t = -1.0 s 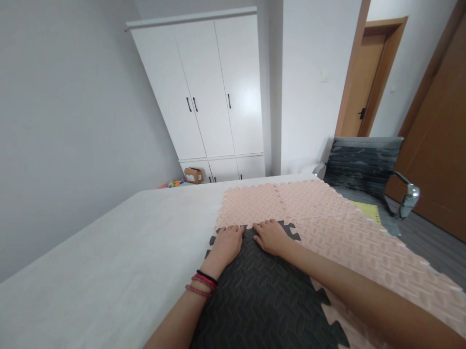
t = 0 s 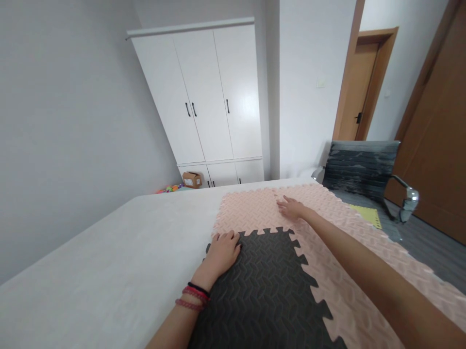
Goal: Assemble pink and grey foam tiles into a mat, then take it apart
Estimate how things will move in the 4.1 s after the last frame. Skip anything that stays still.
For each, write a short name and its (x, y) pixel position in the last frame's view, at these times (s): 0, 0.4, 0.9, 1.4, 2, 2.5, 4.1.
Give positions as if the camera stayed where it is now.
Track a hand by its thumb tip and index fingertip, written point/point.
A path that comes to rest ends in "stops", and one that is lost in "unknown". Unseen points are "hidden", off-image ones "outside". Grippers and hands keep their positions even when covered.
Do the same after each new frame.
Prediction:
left hand: (240, 245)/(241, 238) (240, 245)/(241, 239) (239, 245)/(241, 238) (239, 246)/(241, 235) (240, 245)/(241, 236) (239, 245)/(240, 238) (228, 245)/(236, 241)
right hand: (281, 209)/(278, 201) (279, 209)/(278, 203) (279, 204)/(277, 199) (275, 191)/(273, 187) (273, 192)/(272, 191) (252, 212)/(251, 202) (300, 268)/(297, 245)

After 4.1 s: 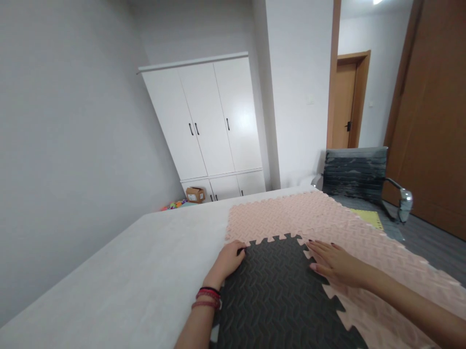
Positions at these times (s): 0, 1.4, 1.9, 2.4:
pink foam tile: (371, 267) (371, 267) (372, 262) (374, 248)
pink foam tile: (309, 207) (309, 207) (309, 207) (303, 194)
left hand: (244, 251)/(250, 248) outside/(328, 323) (328, 348)/(330, 322) outside/(331, 325)

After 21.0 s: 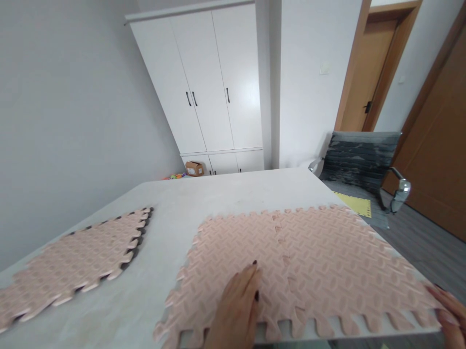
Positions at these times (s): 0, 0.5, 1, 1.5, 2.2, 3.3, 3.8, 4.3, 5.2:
pink foam tile: (82, 258) (82, 258) (82, 258) (82, 258) (82, 258) hidden (144, 187) (305, 194) (298, 191)
left hand: (251, 298)/(261, 272) (287, 293)/(288, 267) (293, 295)/(289, 268) (292, 294)/(287, 268) (300, 306)/(288, 268) unknown

